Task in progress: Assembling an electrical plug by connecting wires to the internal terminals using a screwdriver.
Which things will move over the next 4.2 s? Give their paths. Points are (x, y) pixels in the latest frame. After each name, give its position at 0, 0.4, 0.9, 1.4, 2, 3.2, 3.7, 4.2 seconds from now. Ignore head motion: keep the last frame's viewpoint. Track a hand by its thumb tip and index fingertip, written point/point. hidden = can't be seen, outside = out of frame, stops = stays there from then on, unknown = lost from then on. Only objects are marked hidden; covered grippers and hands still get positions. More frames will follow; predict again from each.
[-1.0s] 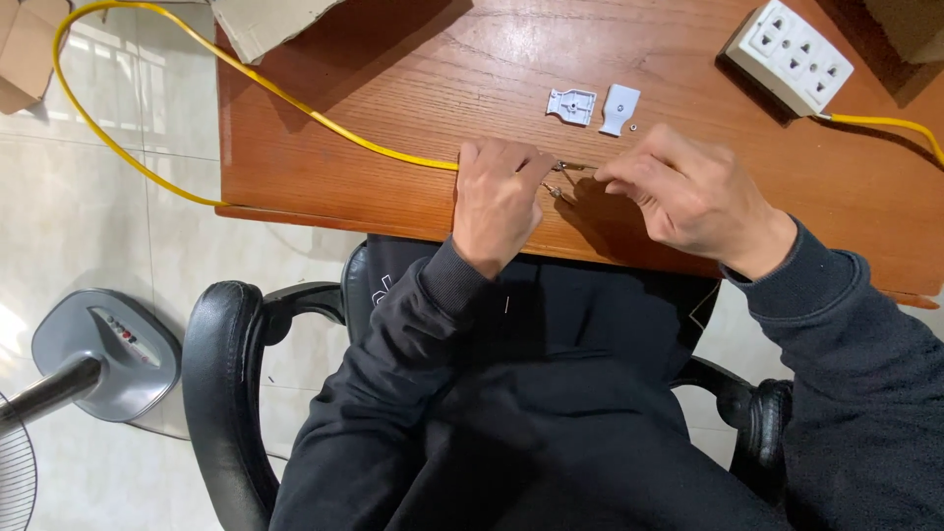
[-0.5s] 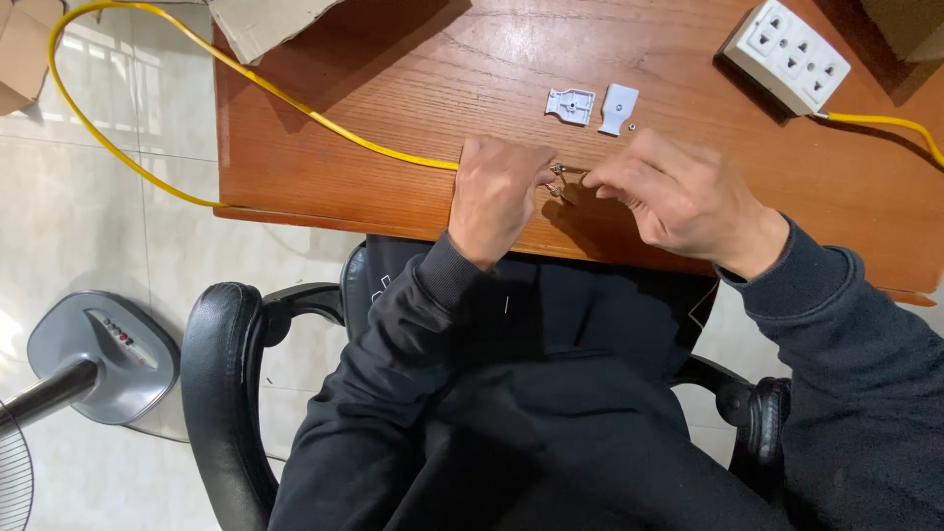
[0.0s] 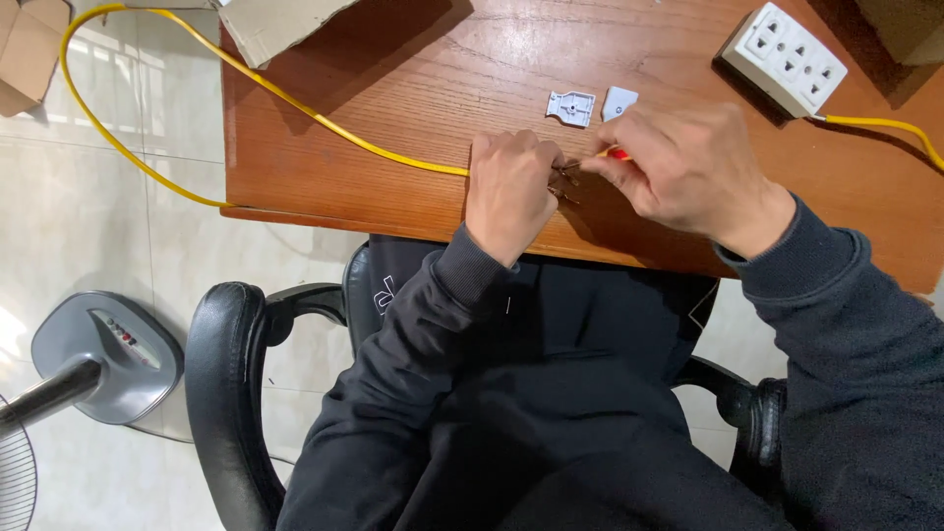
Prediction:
yellow and red screwdriver: (606, 155) (620, 137) (626, 144) (607, 124) (601, 129) (615, 147) (617, 164) (613, 165)
left hand: (534, 170)/(556, 164) (540, 168)/(552, 170) (526, 174)/(550, 170) (534, 169)/(547, 171) (536, 171)/(542, 172) (537, 172)/(548, 169) (540, 173)/(548, 174) (541, 173)/(544, 180)
right hand: (580, 160)/(608, 147) (606, 161)/(666, 138) (638, 154)/(646, 123) (596, 130)/(645, 97) (578, 162)/(607, 101) (606, 150)/(613, 126) (618, 151)/(639, 160) (618, 162)/(644, 158)

